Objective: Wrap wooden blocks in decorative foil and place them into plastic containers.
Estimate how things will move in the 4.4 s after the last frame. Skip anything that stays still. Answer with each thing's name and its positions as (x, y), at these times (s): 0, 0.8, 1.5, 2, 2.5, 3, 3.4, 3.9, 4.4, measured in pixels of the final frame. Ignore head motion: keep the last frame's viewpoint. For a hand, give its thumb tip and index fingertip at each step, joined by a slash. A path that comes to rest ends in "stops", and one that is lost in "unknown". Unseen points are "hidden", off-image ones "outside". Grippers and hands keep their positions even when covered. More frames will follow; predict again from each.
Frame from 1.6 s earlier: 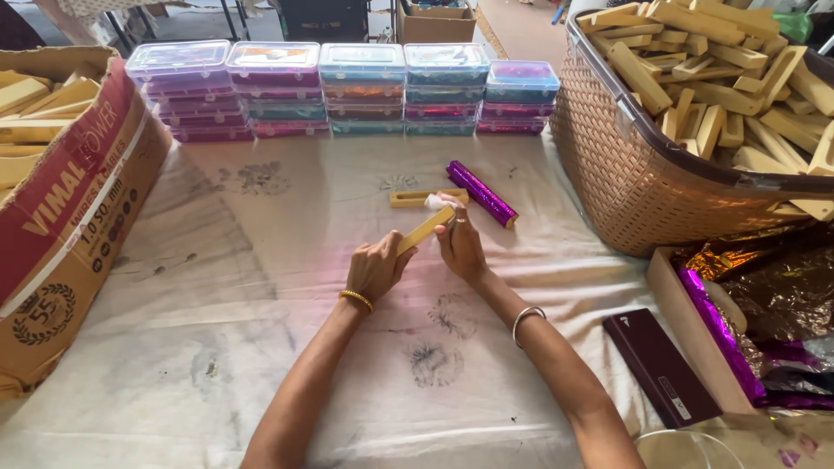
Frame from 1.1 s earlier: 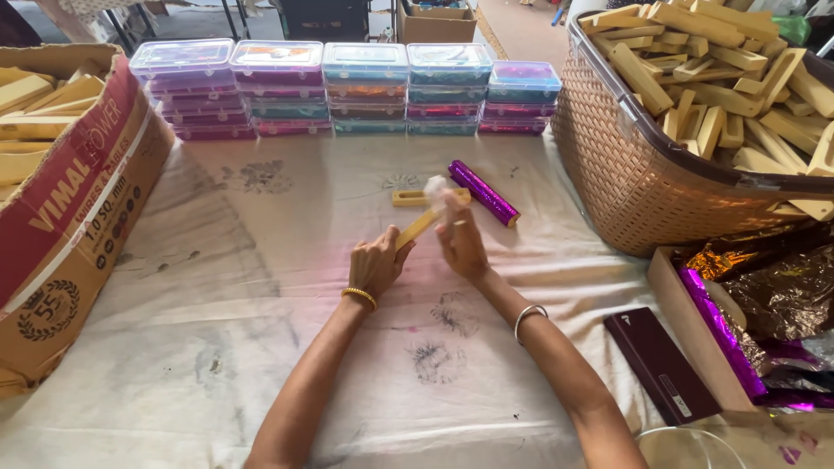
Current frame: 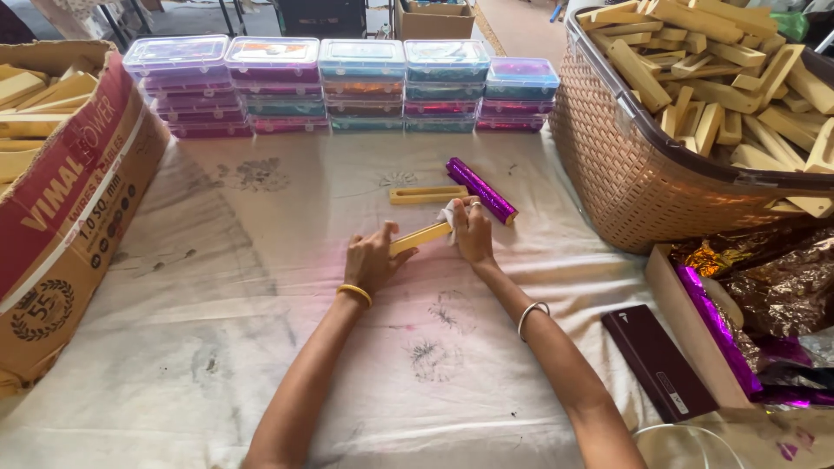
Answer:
slotted wooden block: (422, 236) (418, 233) (418, 235) (420, 234) (421, 228) (392, 220) (381, 204) (422, 236) (425, 239)
white wiping cloth: (453, 212) (439, 224) (422, 234) (432, 227) (388, 221) (426, 218) (425, 193) (428, 220) (442, 222)
left hand: (418, 249)/(395, 234) (407, 251)/(395, 230) (414, 253)/(397, 219) (413, 254)/(399, 227) (404, 244)/(378, 204) (397, 232)/(396, 226) (388, 216)/(391, 213) (428, 250)/(421, 237) (407, 242)/(411, 228)
right hand: (456, 200)/(458, 206) (433, 236)/(424, 224) (418, 242)/(421, 223) (446, 220)/(446, 221) (396, 260)/(385, 222) (425, 229)/(424, 204) (430, 199)/(425, 209) (419, 223)/(421, 188) (449, 203)/(446, 214)

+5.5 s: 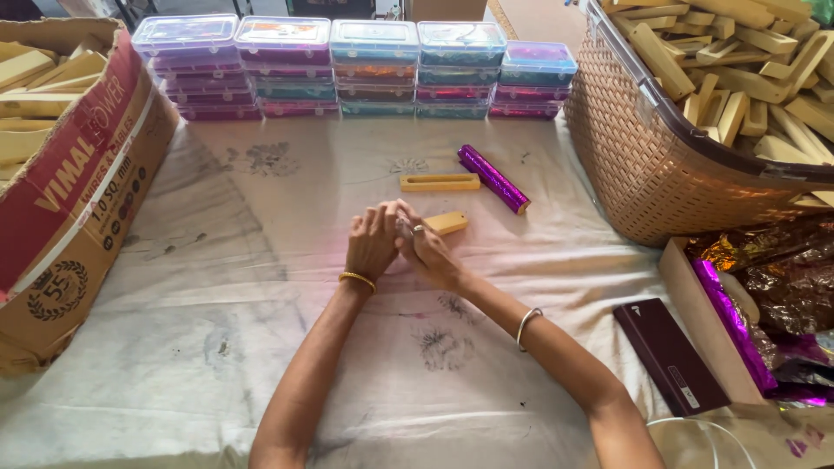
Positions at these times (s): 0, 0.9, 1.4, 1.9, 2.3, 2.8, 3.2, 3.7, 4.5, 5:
slotted wooden block: (430, 228) (391, 212) (391, 210) (391, 212) (391, 210) (392, 210) (392, 210) (392, 212) (399, 215) (409, 219)
white wiping cloth: (403, 227) (470, 251) (464, 261) (463, 226) (453, 228) (446, 228) (462, 209) (484, 224) (479, 205) (400, 223)
left hand: (400, 234)/(395, 199) (371, 236)/(371, 207) (371, 238)/(375, 209) (370, 238)/(375, 210) (371, 240)/(375, 209) (370, 238)/(376, 209) (370, 235)/(376, 209) (372, 237)/(376, 209) (378, 232)/(383, 210) (395, 234)/(382, 199)
right hand: (399, 238)/(403, 205) (453, 196)/(466, 192) (465, 232)/(470, 223) (452, 207)/(459, 186) (478, 227)/(486, 201) (467, 244)/(467, 232) (492, 173)/(487, 176) (509, 170)/(502, 194) (491, 201)/(490, 196) (402, 243)/(388, 219)

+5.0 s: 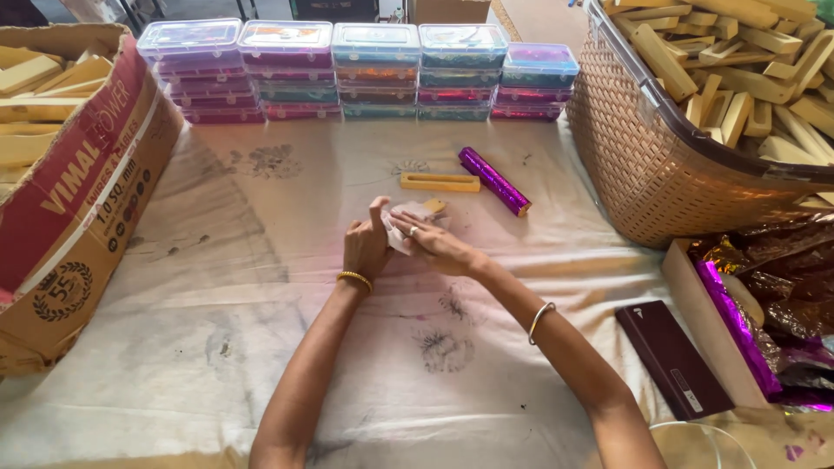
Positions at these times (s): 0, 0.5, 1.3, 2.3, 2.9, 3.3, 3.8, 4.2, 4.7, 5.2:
slotted wooden block: (412, 220) (417, 232) (422, 234) (420, 229) (434, 233) (442, 222) (429, 225) (420, 228) (369, 192) (348, 189)
white wiping cloth: (403, 224) (438, 208) (448, 206) (416, 208) (458, 200) (469, 215) (403, 215) (443, 227) (457, 204) (455, 207)
left hand: (398, 235)/(385, 200) (399, 243)/(407, 202) (400, 239)/(396, 193) (400, 235)/(395, 223) (412, 243)/(421, 219) (426, 237)/(430, 218) (409, 219)/(408, 248) (408, 214)/(407, 244) (341, 191)/(354, 214) (357, 194)/(304, 186)
right hand: (405, 244)/(391, 220) (447, 196)/(457, 178) (454, 217)/(442, 204) (420, 235)/(410, 214) (457, 199)/(451, 192) (478, 191)/(472, 198) (409, 230)/(397, 217) (444, 221)/(435, 209) (475, 194)/(473, 185) (462, 200)/(466, 181)

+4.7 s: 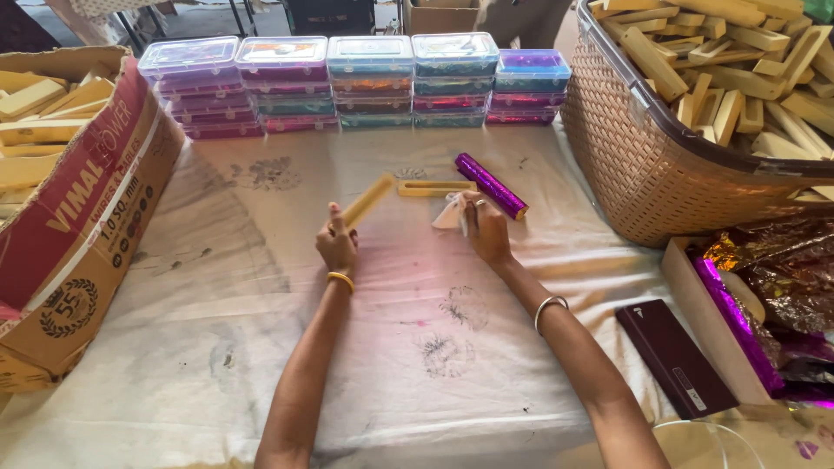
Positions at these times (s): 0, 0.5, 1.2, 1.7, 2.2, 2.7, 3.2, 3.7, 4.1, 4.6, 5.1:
slotted wooden block: (365, 203) (343, 201) (353, 211) stops
slotted wooden block: (437, 189) (437, 189) (424, 231) (431, 230) (431, 232) (433, 230) (428, 230) (428, 229) (432, 229) (421, 225) (427, 229)
white wiping cloth: (451, 212) (450, 215) (449, 231) (435, 221) (455, 219) (434, 225) (449, 215) (444, 214) (426, 228) (436, 215) (428, 219)
left hand: (337, 203)/(351, 225) (352, 205)/(300, 199) (418, 249)/(400, 218) (416, 251)/(403, 227) (421, 253)/(409, 229) (417, 253)/(408, 229) (419, 251)/(405, 228) (415, 247)/(403, 225) (415, 250)/(407, 222) (410, 246)/(397, 221) (416, 248)/(386, 199)
right hand: (468, 202)/(467, 193) (457, 208)/(461, 189) (452, 223)/(453, 217) (427, 239)/(422, 233) (448, 232)/(439, 226) (426, 247)/(419, 238) (447, 222)/(444, 219) (440, 224)/(434, 219) (420, 255)/(414, 242) (431, 240)/(420, 222) (419, 248)/(419, 218)

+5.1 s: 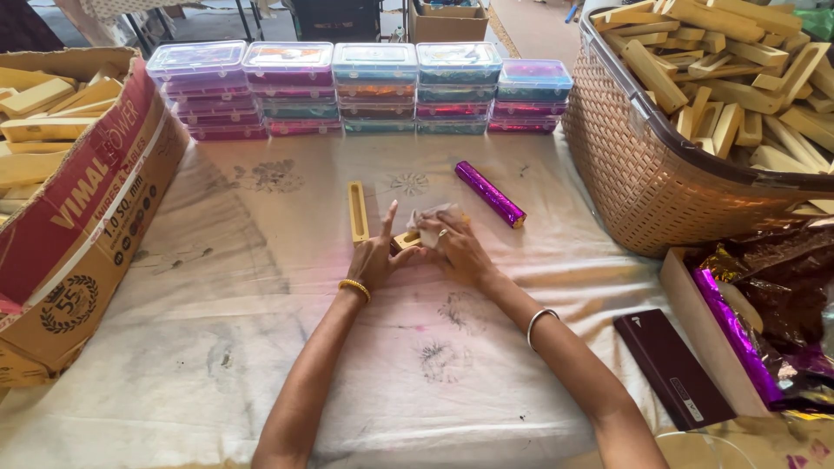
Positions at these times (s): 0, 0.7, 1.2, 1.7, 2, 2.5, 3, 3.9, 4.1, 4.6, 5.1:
slotted wooden block: (430, 232) (430, 239) (426, 234) (415, 220) (418, 232) (428, 235) (440, 235) (443, 236) (444, 236) (435, 240) (432, 235)
white wiping cloth: (431, 221) (411, 248) (454, 219) (453, 215) (443, 218) (445, 221) (417, 234) (428, 229) (420, 233) (461, 220) (456, 231)
left hand: (419, 250)/(390, 201) (395, 245)/(384, 200) (417, 256)/(403, 216) (401, 219)/(417, 221) (411, 238)/(416, 234) (423, 248)/(420, 249) (420, 257)/(418, 255) (423, 254)/(412, 254) (421, 259)/(413, 264) (418, 248)/(421, 234) (402, 238)/(406, 210)
right hand: (422, 251)/(423, 221) (389, 278)/(395, 236) (447, 226)/(451, 205) (448, 233)/(444, 211) (436, 231)/(434, 219) (447, 236)/(437, 215) (418, 247)/(406, 227) (429, 241)/(416, 225) (426, 249)/(411, 230) (463, 231)/(456, 212) (449, 228)/(443, 221)

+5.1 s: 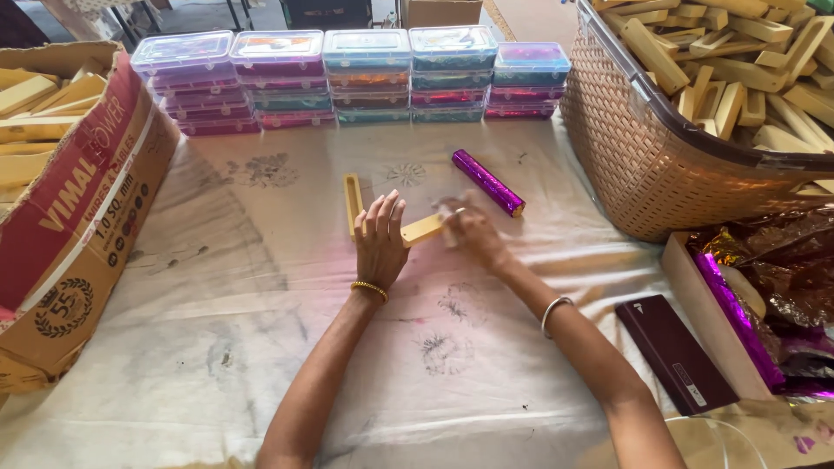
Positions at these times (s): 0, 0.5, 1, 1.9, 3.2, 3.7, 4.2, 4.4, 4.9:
white wiping cloth: (452, 221) (420, 236) (456, 213) (416, 224) (454, 219) (435, 220) (432, 223) (453, 219) (425, 217)
left hand: (398, 231)/(401, 203) (412, 231)/(413, 207) (406, 240)/(406, 219) (384, 214)/(406, 208) (419, 239)/(402, 202) (414, 244)/(405, 219) (412, 243)/(407, 216) (413, 241)/(402, 214) (412, 245)/(396, 205)
right hand: (445, 219)/(439, 212) (414, 249)/(411, 243) (456, 225)/(446, 203) (419, 246)/(409, 218) (458, 222)/(446, 202) (437, 235)/(425, 220) (436, 239)/(428, 228) (446, 218)/(446, 213) (426, 241)/(419, 232)

